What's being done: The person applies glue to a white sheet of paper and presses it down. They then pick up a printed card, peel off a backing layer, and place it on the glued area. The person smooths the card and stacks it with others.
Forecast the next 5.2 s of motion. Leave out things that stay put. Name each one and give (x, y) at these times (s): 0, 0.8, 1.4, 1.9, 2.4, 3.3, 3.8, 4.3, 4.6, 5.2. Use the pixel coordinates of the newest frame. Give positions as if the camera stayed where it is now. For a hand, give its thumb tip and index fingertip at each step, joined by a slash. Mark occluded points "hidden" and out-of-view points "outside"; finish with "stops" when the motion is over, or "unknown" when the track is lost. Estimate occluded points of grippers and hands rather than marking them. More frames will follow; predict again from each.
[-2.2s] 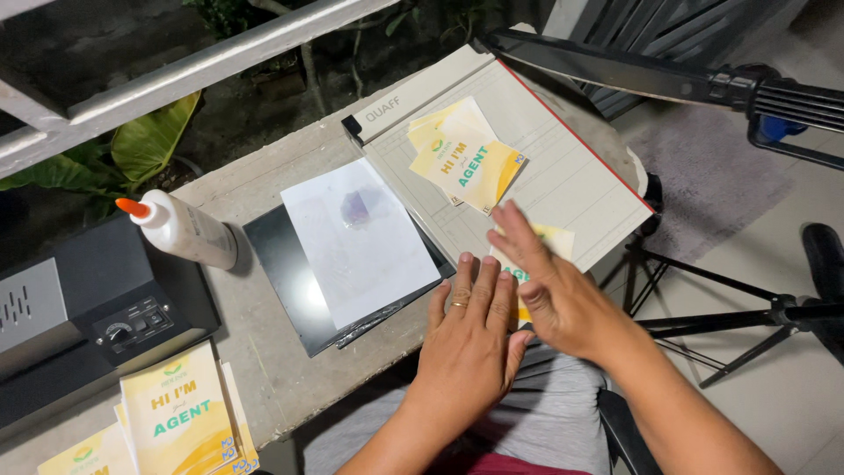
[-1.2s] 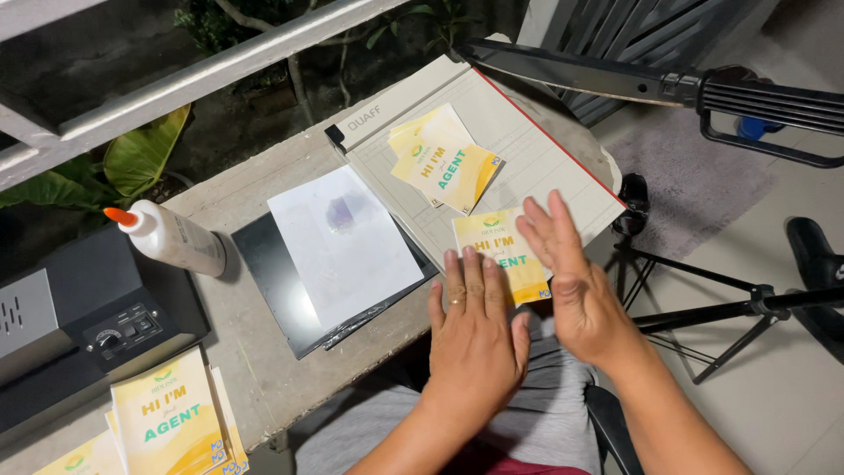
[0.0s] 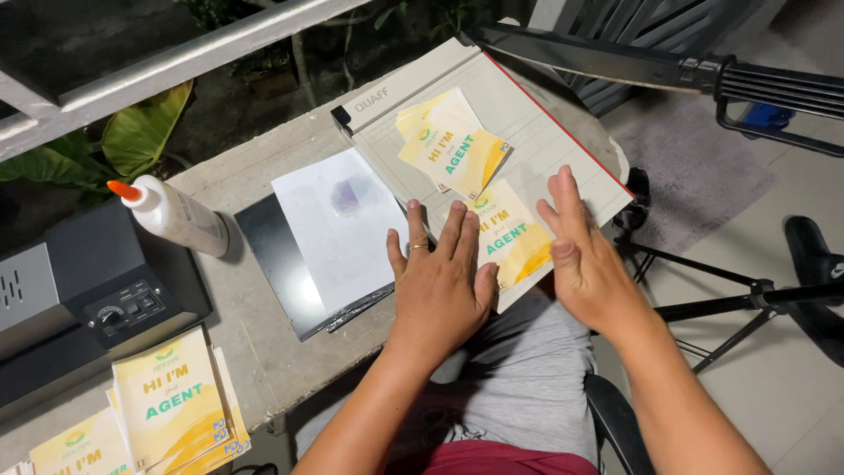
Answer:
yellow "Hi I'm Agent" card: (504, 235) (506, 232) (508, 233) (508, 235) (504, 233) (534, 278) (559, 272) (525, 251) (528, 247) (531, 235)
left hand: (491, 269)/(467, 217) (497, 275)/(469, 214) (500, 283)/(468, 215) (502, 286)/(467, 216) (501, 288)/(468, 216) (495, 332)/(515, 287) (519, 285)/(532, 278) (511, 239)/(488, 196) (507, 224)/(499, 171) (545, 293)/(521, 256)
right hand: (563, 240)/(562, 173) (527, 315)/(511, 228) (591, 293)/(583, 208) (539, 303)/(535, 221) (540, 224)/(544, 160) (583, 205)/(604, 161) (603, 216)/(605, 224) (631, 211)/(643, 193) (586, 228)/(605, 202) (612, 216)/(623, 186)

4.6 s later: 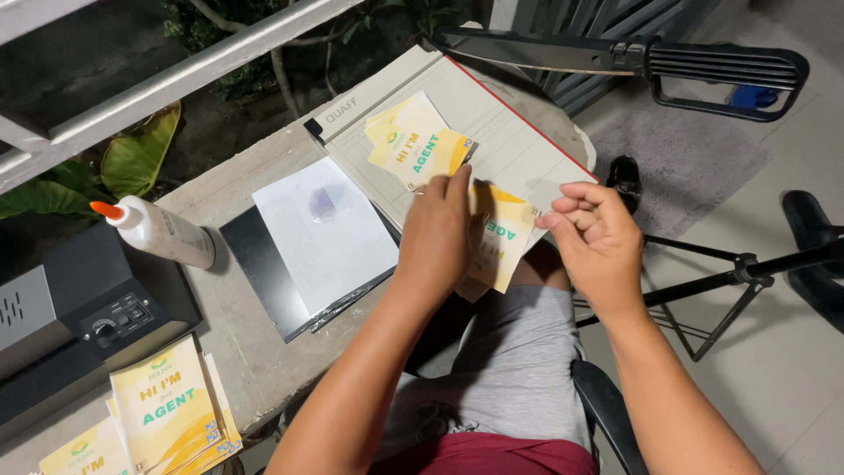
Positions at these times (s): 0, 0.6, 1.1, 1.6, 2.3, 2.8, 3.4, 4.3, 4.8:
yellow "Hi I'm Agent" card: (496, 237) (496, 226) (493, 226) (486, 222) (499, 228) stops
left hand: (474, 217)/(462, 167) (512, 280)/(490, 247) (509, 280)/(483, 238) (515, 290)/(487, 238) (516, 300)/(487, 238) (516, 304)/(487, 237) (515, 303)/(486, 235) (513, 303)/(486, 236) (504, 304)/(485, 237)
right hand: (551, 216)/(566, 188) (574, 201)/(583, 172) (529, 205)/(507, 176) (494, 222)/(473, 184) (532, 223)/(513, 185) (524, 271)/(499, 217) (528, 245)/(519, 187) (545, 192)/(527, 149) (502, 314)/(486, 247)

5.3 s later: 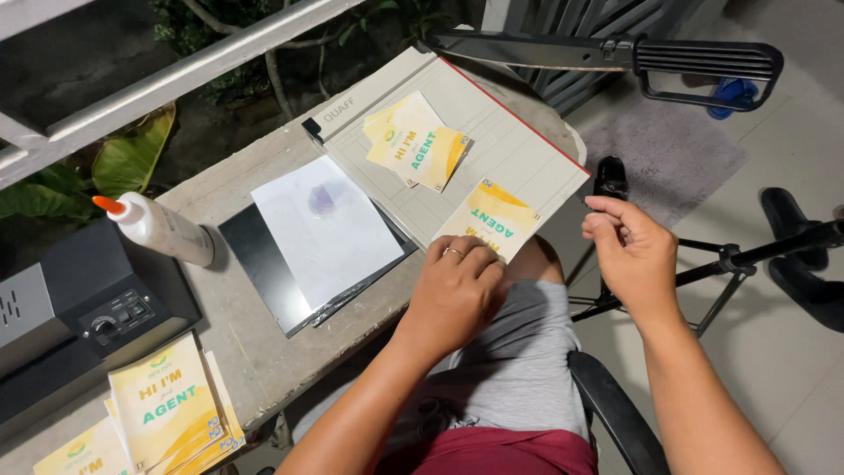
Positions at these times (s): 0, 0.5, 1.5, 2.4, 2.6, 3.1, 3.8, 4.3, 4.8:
yellow "Hi I'm Agent" card: (491, 223) (490, 229) (477, 227) (466, 217) (465, 216) (472, 218) (478, 219) (487, 221) (487, 218)
left hand: (506, 275)/(499, 273) (504, 276)/(501, 277) (444, 235)/(421, 210) (467, 265)/(456, 233) (470, 258)/(457, 235) (468, 257)/(453, 241) (481, 251)/(452, 215) (481, 249)/(454, 203) (480, 251)/(452, 203)
right hand: (594, 216)/(588, 199) (550, 254)/(548, 219) (513, 203)/(502, 135) (482, 250)/(472, 192) (479, 227)/(473, 173) (485, 216)/(467, 176) (491, 232)/(472, 190) (528, 193)/(521, 151) (507, 280)/(488, 232)

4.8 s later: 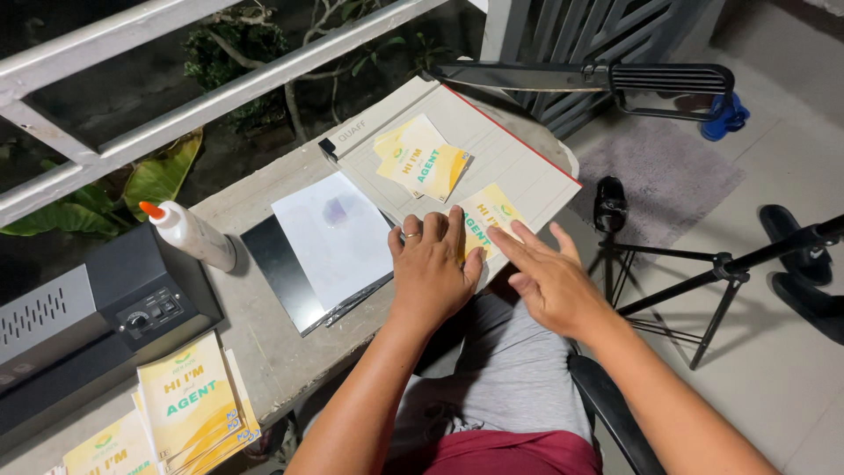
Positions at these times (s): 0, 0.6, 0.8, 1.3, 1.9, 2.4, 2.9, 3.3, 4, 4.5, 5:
yellow "Hi I'm Agent" card: (485, 222) (475, 227) (475, 227) (469, 229) (480, 244) (479, 263) (455, 257) (469, 297) (460, 315) (407, 339) (394, 332)
left hand: (479, 251)/(454, 210) (478, 253)/(454, 211) (479, 251)/(452, 212) (476, 253)/(423, 197) (466, 302)/(434, 221) (465, 297)/(466, 289) (405, 255)/(404, 248) (427, 276)/(422, 274) (405, 285)/(403, 289) (328, 304)/(353, 309) (360, 323)/(361, 323)
right hand: (505, 278)/(487, 235) (476, 199)/(467, 164) (490, 208)/(479, 176) (476, 218)/(468, 178) (589, 179)/(595, 182) (588, 192)/(603, 160) (552, 213)/(537, 170) (489, 242)/(494, 195) (490, 229)/(489, 199) (434, 260)/(434, 226) (433, 251)/(428, 225)

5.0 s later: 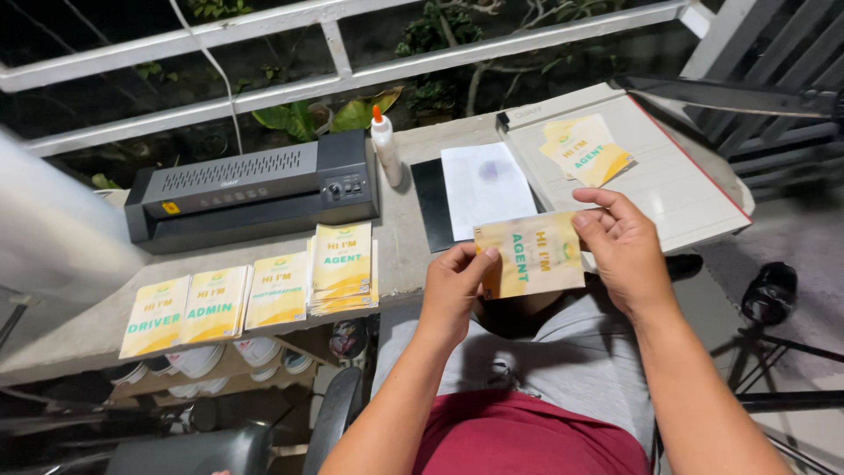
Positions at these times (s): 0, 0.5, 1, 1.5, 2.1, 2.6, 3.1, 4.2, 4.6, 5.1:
yellow "Hi I'm Agent" card: (529, 255) (515, 244) (461, 222) (429, 233) (418, 236) (368, 268) (346, 260) stops
yellow "Hi I'm Agent" card: (342, 259) (342, 259) (342, 259) (342, 259) (320, 256) (305, 252) (420, 285) (471, 295) stops
left hand: (494, 251)/(493, 254) (474, 243)/(470, 256) (427, 238)/(427, 254) (316, 270)/(301, 262) (289, 269)/(298, 267) (261, 266)/(269, 263) (380, 275)/(388, 273) (428, 254)/(478, 275) (428, 258)/(472, 266) (427, 254)/(475, 278)
right hand: (580, 215)/(583, 193) (551, 236)/(561, 203) (482, 242)/(502, 205) (440, 239)/(464, 202) (431, 238)/(455, 200) (362, 243)/(368, 198) (441, 272)/(452, 222) (504, 262)/(498, 234) (527, 254)/(514, 231) (522, 251)/(510, 227)

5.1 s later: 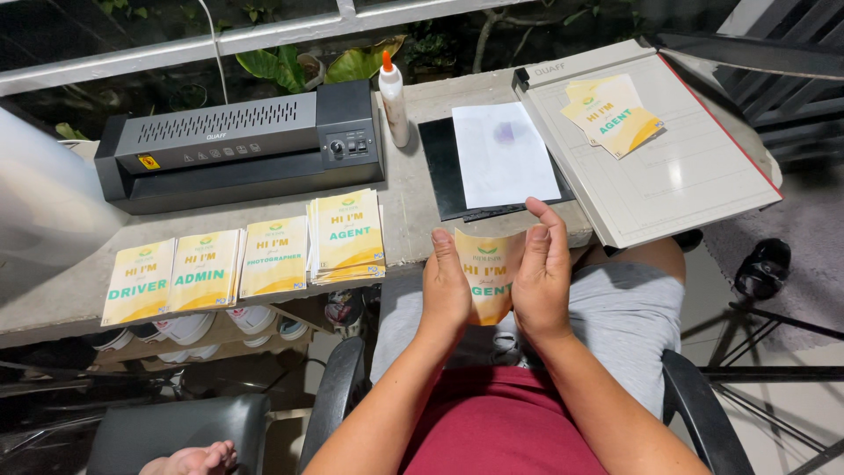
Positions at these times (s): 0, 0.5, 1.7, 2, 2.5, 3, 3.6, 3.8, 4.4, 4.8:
yellow "Hi I'm Agent" card: (488, 278) (491, 287) (444, 259) (439, 260) (437, 237) (371, 217) (350, 230) stops
left hand: (441, 227)/(490, 253) (443, 229)/(491, 271) (383, 211)/(421, 233) (389, 215)/(402, 236) (412, 256)/(412, 268) (340, 238)/(344, 260) (301, 246)/(297, 253) (309, 249)/(304, 240) (467, 205)/(460, 200) (494, 192)/(487, 192)
right hand: (546, 226)/(532, 199) (531, 222)/(512, 205) (478, 252)/(491, 214) (470, 254)/(482, 216) (469, 240)/(481, 208) (405, 213)/(418, 182) (383, 225)/(392, 193) (387, 222)/(392, 193) (601, 159)/(605, 158) (603, 148)/(596, 184)

